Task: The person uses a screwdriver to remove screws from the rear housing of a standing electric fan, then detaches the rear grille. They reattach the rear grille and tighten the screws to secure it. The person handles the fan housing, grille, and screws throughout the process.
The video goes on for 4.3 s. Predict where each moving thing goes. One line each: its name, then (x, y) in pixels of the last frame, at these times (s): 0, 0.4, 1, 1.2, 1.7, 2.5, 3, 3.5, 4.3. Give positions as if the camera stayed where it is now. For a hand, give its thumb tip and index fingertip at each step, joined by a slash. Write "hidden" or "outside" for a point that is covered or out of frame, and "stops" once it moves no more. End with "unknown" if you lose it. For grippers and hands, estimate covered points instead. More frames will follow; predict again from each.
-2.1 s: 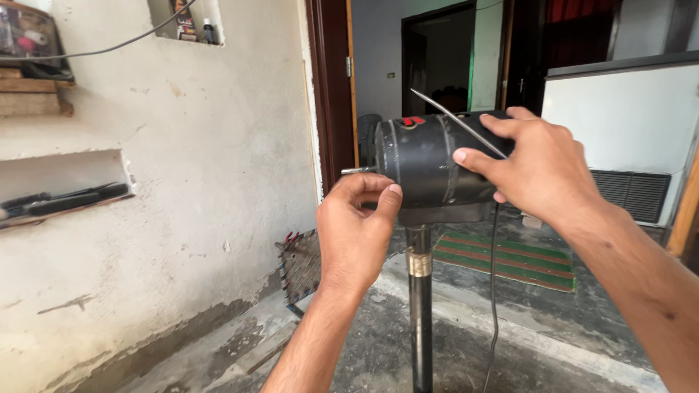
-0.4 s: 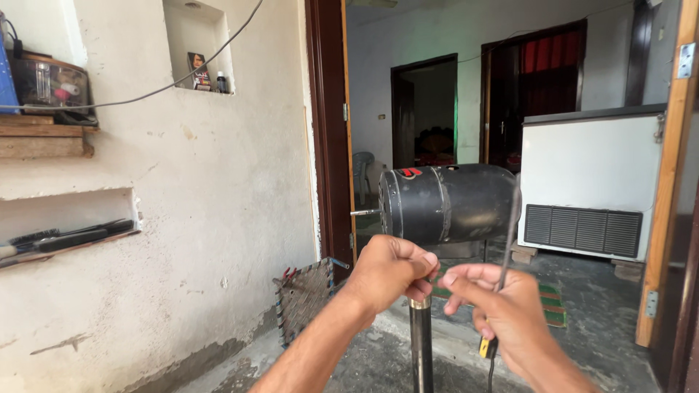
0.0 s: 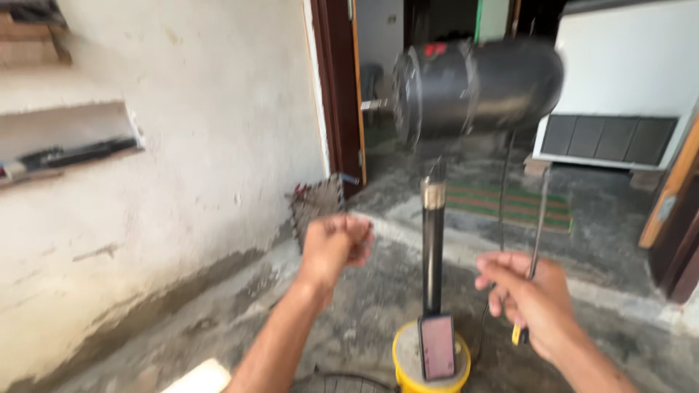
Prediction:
screwdriver with black and yellow handle: (535, 260) (479, 390) outside outside outside outside outside outside outside
round black wire fan grille with blades: (339, 384) (339, 384) (339, 384) (339, 384) outside outside outside outside outside
left hand: (362, 226)/(370, 231) (380, 355)/(388, 356) outside outside outside outside outside outside outside
right hand: (487, 267)/(482, 267) outside outside outside outside outside (403, 392)/outside outside outside

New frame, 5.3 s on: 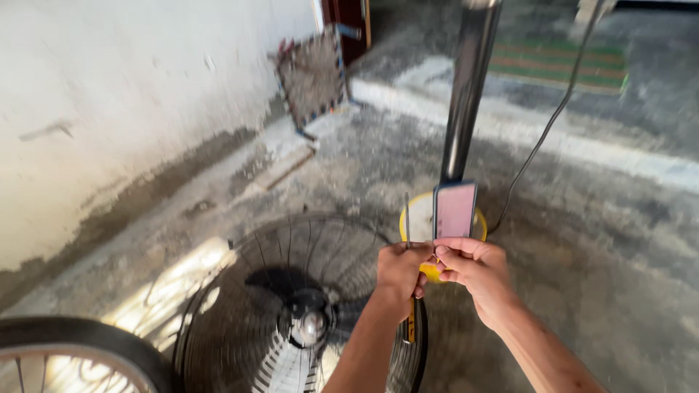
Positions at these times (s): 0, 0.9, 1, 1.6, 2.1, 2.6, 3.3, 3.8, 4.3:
screwdriver with black and yellow handle: (410, 273) (483, 99) (479, 54) outside outside outside outside outside outside
small dark screw: (434, 252) (577, 43) (600, 7) outside hidden hidden hidden hidden hidden
left hand: (429, 246)/(432, 251) (568, 37)/(566, 55) outside/(570, 13) outside unknown
right hand: (442, 250)/(434, 247) (596, 62)/(583, 38) (617, 28)/(605, 11) outside outside outside outside outside outside

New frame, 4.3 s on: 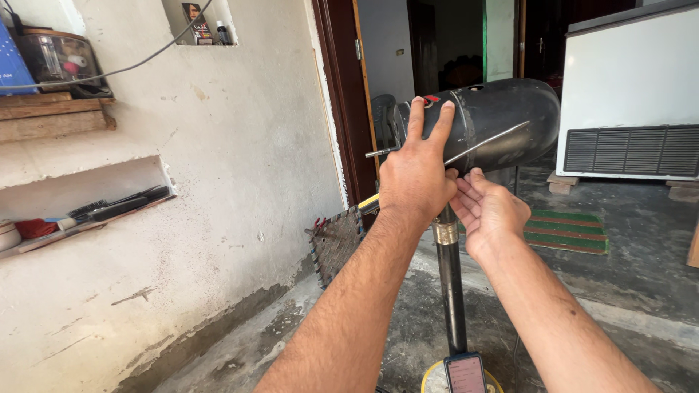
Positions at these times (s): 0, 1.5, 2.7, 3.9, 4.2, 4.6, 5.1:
screwdriver with black and yellow handle: (444, 164) (445, 161) (445, 161) (448, 161) (448, 157) (456, 155) (507, 253)
left hand: (450, 181)/(447, 103) (446, 179)/(445, 102) (443, 177)/(444, 102) (444, 177)/(445, 101) (444, 173)/(446, 98) (466, 142)/(457, 123) (454, 181)/(460, 139)
right hand: (474, 169)/(472, 175) (472, 172)/(469, 177) (476, 172)/(466, 177) (472, 168)/(463, 174) (455, 198)/(445, 188) (439, 223)/(424, 204) (507, 264)/(492, 249)

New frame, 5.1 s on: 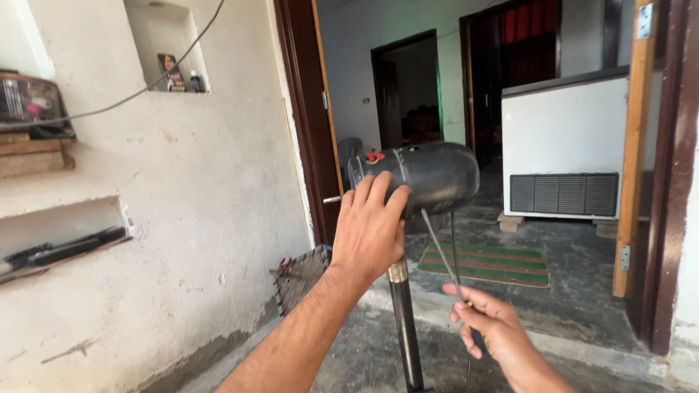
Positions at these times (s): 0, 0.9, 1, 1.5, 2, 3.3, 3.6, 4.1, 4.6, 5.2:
screwdriver with black and yellow handle: (458, 290) (444, 295) (445, 296) (449, 297) (456, 303) (454, 297) (455, 292) (454, 286) stops
left hand: (401, 225)/(403, 189) (401, 226)/(393, 163) stops
right hand: (457, 302)/(445, 287) (443, 309)/(445, 297) (445, 312)/(446, 299) (448, 313)/(450, 300) (449, 312)/(455, 295) (451, 307)/(456, 298) (452, 304)/(457, 295) (457, 296)/(455, 291) (457, 299)/(456, 293) (449, 297)/(447, 282)

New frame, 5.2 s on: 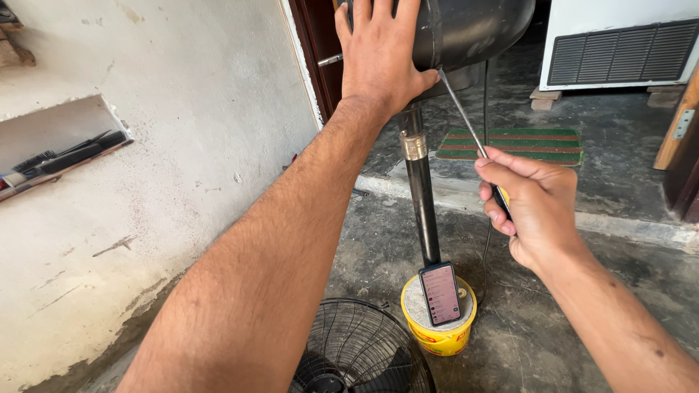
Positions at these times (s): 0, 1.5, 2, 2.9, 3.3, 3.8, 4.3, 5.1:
screwdriver with black and yellow handle: (485, 156) (486, 160) (489, 154) (495, 144) (499, 144) (502, 146) (488, 142) (502, 139)
right hand: (482, 165)/(479, 150) (481, 173)/(485, 161) (482, 168)/(488, 155) (497, 154)/(501, 141) (493, 160)/(503, 143) (493, 162)/(502, 136) (491, 144)/(494, 148) (499, 158)/(506, 131)

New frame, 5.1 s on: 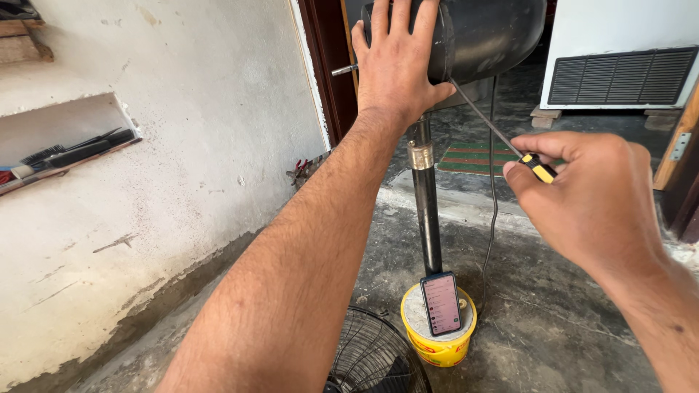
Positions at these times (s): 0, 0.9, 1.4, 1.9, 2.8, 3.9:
screwdriver with black and yellow handle: (516, 152) (533, 149) (534, 143) (540, 140) (535, 146) (543, 145)
right hand: (512, 170)/(520, 144) (529, 154)/(534, 148) (534, 151)/(538, 142) (537, 143)/(544, 131) (524, 177)/(539, 144) (552, 139)/(557, 140)

